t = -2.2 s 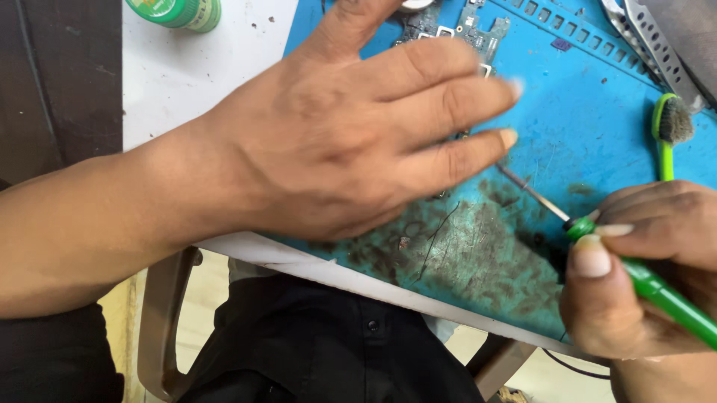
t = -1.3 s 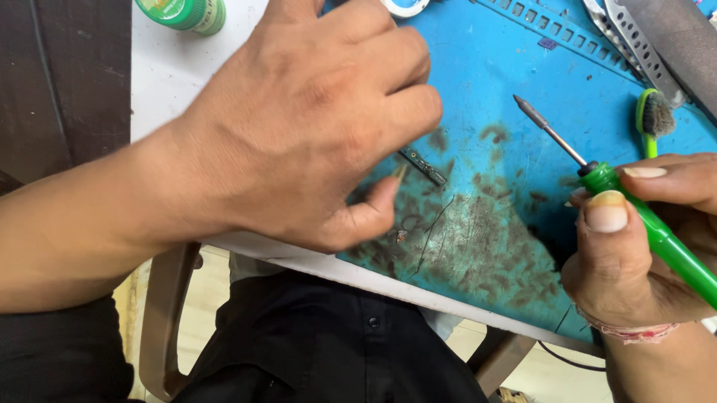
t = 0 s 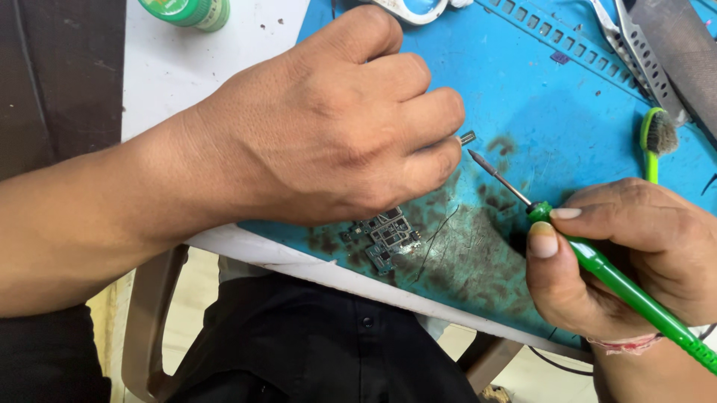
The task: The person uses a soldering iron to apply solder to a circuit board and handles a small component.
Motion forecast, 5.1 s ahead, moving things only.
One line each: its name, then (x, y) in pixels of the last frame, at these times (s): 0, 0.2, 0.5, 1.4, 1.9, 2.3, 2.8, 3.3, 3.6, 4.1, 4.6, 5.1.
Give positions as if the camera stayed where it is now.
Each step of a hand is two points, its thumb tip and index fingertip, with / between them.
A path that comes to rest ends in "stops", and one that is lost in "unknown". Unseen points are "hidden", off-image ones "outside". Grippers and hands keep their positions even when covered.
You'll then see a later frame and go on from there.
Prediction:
green soldering iron: (592, 260) (589, 257) (585, 253) (595, 246) (600, 251) (590, 251) (588, 250) (591, 246) (594, 245) (601, 242) (610, 237) (619, 232)
phone circuit board: (388, 231) (388, 229) (390, 230) (392, 231) (391, 232) (389, 231) (389, 232) (389, 232) (390, 232) (390, 232) (389, 221) (403, 247)
left hand: (412, 145)/(400, 135) (412, 145)/(395, 135) (411, 146)/(387, 135) (408, 145)/(379, 138) (405, 144)/(370, 144) (409, 150)/(366, 147) (404, 146)/(373, 142) (404, 140)/(374, 136) (399, 144)/(374, 140) (401, 144)/(366, 145) (383, 169)/(380, 157) (402, 217)/(394, 195)
right hand: (549, 227)/(580, 213) (544, 225)/(578, 210) (541, 224)/(574, 203) (553, 221)/(590, 211) (565, 223)/(595, 217) (549, 223)/(582, 213) (546, 223)/(582, 208) (549, 221)/(584, 208) (554, 224)/(586, 213) (561, 220)/(589, 213) (573, 211)/(592, 209) (582, 214)/(600, 210)

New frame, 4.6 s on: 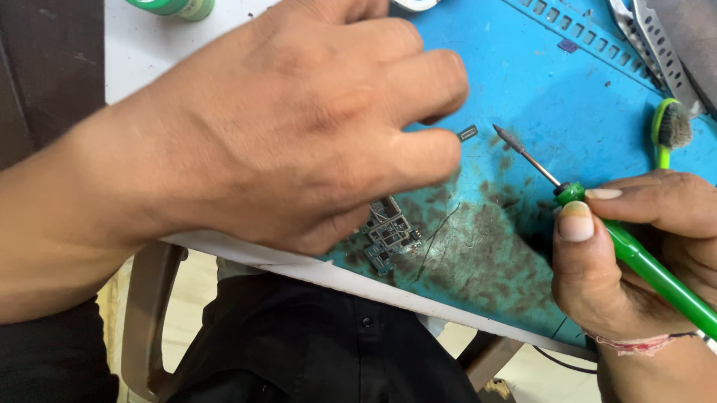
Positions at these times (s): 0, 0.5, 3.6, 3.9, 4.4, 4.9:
green soldering iron: (618, 240) (628, 234) (631, 209) (606, 257) (582, 273) (583, 269)
phone circuit board: (389, 227) (403, 255) (455, 263) (454, 258) (448, 255) (447, 254)
left hand: (383, 172)/(379, 160) (403, 220)/(394, 198) (422, 253)/(461, 186) (413, 176)/(384, 166) (408, 181)/(367, 172) (410, 173)/(364, 171)
right hand: (580, 212)/(600, 210) (589, 214)/(608, 211) (604, 208)/(628, 202) (576, 225)/(605, 210) (538, 242)/(565, 229) (536, 239)/(564, 227)

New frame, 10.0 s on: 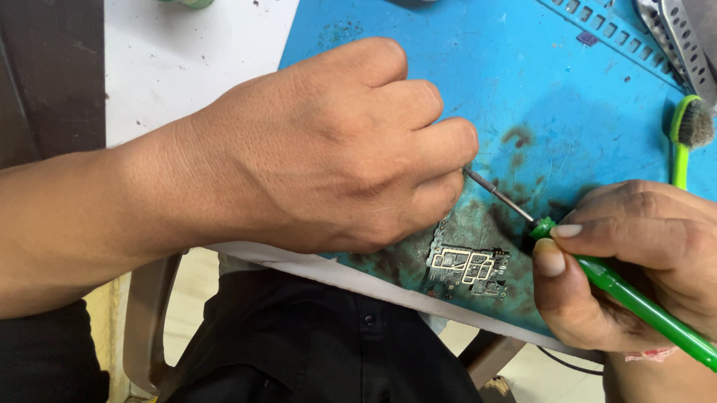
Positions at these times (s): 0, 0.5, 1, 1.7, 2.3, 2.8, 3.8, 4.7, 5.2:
left hand: (423, 173)/(374, 169) (426, 167)/(374, 172) (421, 171)/(376, 171) (428, 169)/(387, 165) (426, 170)/(391, 163) (424, 167)/(382, 166) (422, 174)/(379, 169) (427, 167)/(373, 168) (423, 175)/(377, 173)

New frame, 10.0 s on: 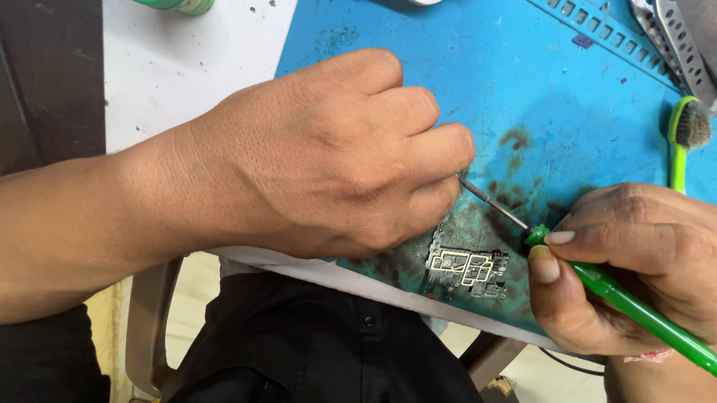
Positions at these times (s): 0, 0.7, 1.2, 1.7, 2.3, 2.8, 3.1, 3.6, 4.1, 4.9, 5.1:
left hand: (418, 184)/(381, 173) (421, 183)/(393, 168) stops

